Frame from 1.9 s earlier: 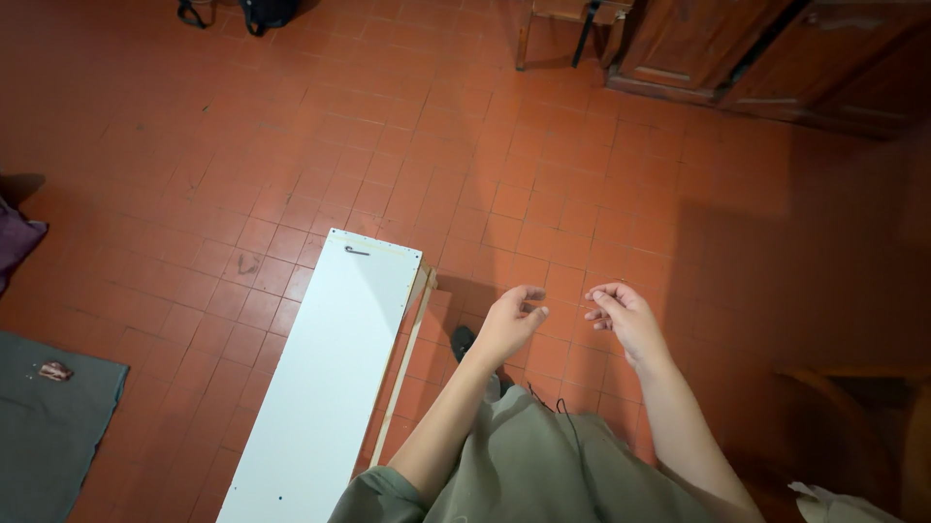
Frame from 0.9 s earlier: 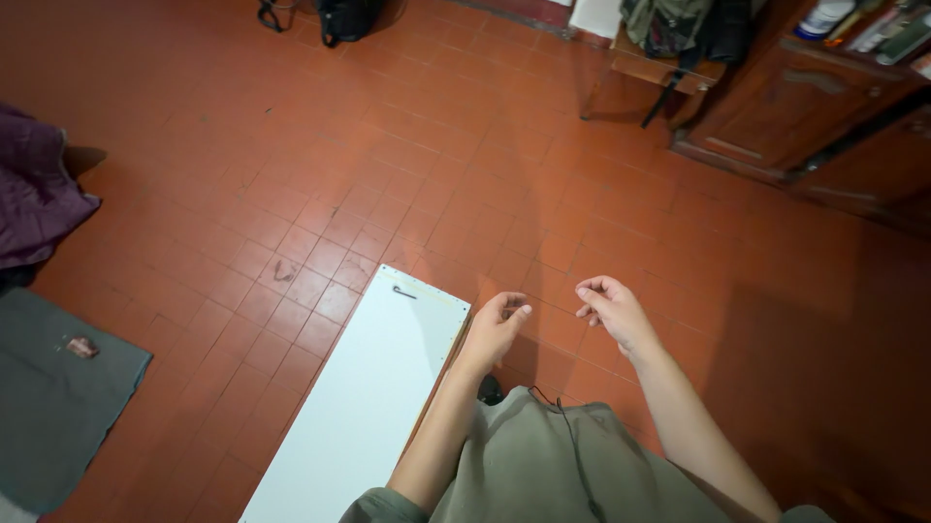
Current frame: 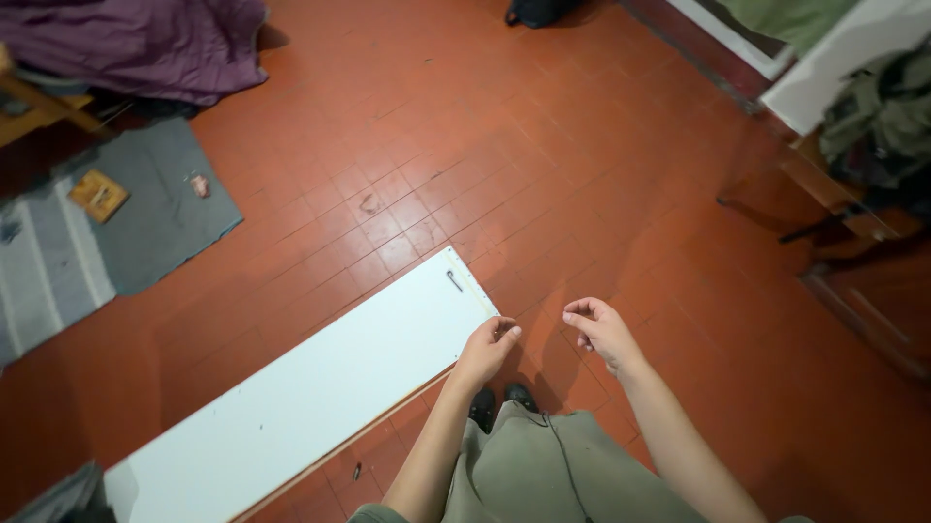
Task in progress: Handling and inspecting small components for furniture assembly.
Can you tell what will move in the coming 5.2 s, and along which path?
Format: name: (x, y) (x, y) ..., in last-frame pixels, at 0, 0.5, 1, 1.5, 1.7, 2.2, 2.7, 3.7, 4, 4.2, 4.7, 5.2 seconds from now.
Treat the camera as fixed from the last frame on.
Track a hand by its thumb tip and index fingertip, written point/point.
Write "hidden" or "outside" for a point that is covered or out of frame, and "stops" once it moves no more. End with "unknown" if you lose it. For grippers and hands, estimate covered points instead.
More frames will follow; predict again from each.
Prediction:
black metal hook: (454, 280) (454, 280) (454, 280) (454, 280) (454, 280) (454, 280) (454, 280) (407, 303) (389, 318) (383, 334) (394, 339) (377, 361)
left hand: (517, 331)/(512, 324) (468, 349)/(465, 345) (409, 367)/(409, 357) (385, 383)/(386, 375) (380, 382)/(380, 377) (393, 393)/(391, 384) (396, 382)/(388, 367) (397, 377)/(385, 360) (387, 373)/(369, 354) (377, 375)/(358, 354) (356, 379)/(344, 360) (358, 384)/(351, 367)
right hand: (567, 315)/(569, 313) (509, 313)/(509, 309) (440, 337)/(443, 332) (429, 340)/(433, 338) (434, 345)/(439, 344) (444, 341)/(451, 334) (437, 305)/(442, 300) (409, 312)/(414, 312) (394, 327)/(397, 328) (390, 345)/(394, 347) (404, 350)/(406, 350) (393, 359)/(395, 363)

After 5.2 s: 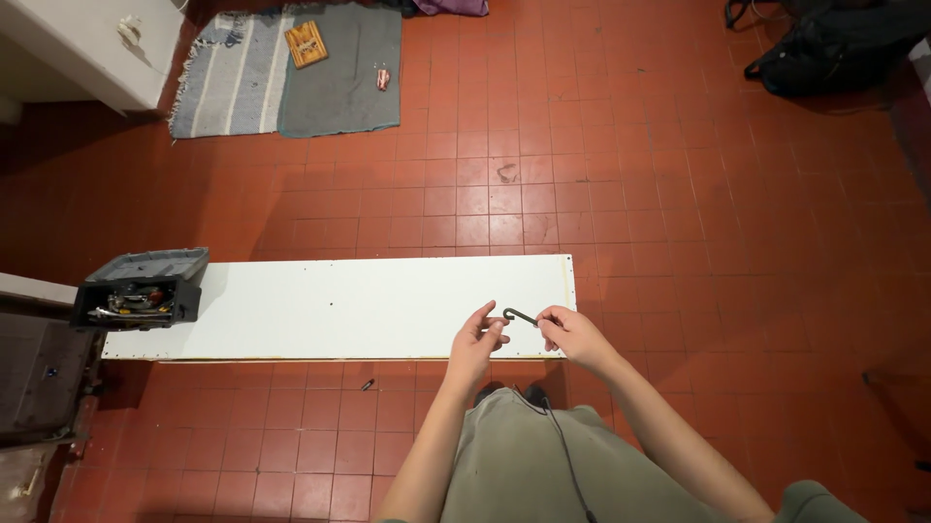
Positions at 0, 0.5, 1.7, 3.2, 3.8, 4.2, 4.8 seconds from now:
black metal hook: (522, 315) (526, 323) (483, 305) outside outside outside outside
left hand: (498, 325)/(494, 304) (515, 323)/(517, 312) (501, 334)/(485, 319) outside outside outside outside
right hand: (541, 324)/(537, 328) (547, 328)/(541, 330) (481, 316)/(488, 313) outside outside outside outside

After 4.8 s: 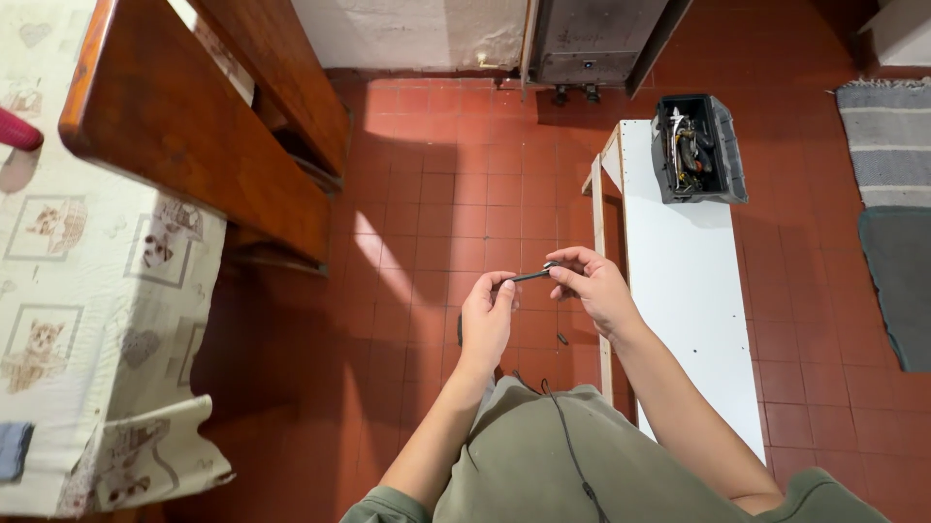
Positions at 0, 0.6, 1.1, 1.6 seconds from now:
black metal hook: (531, 275) (485, 169) (470, 150) (469, 128)
left hand: (510, 283)/(515, 279) (465, 173)/(471, 178) (452, 152)/(458, 151) (452, 131)/(457, 126)
right hand: (555, 270)/(550, 261) (507, 166)/(502, 157) (492, 148)/(492, 141) (494, 127)/(495, 121)

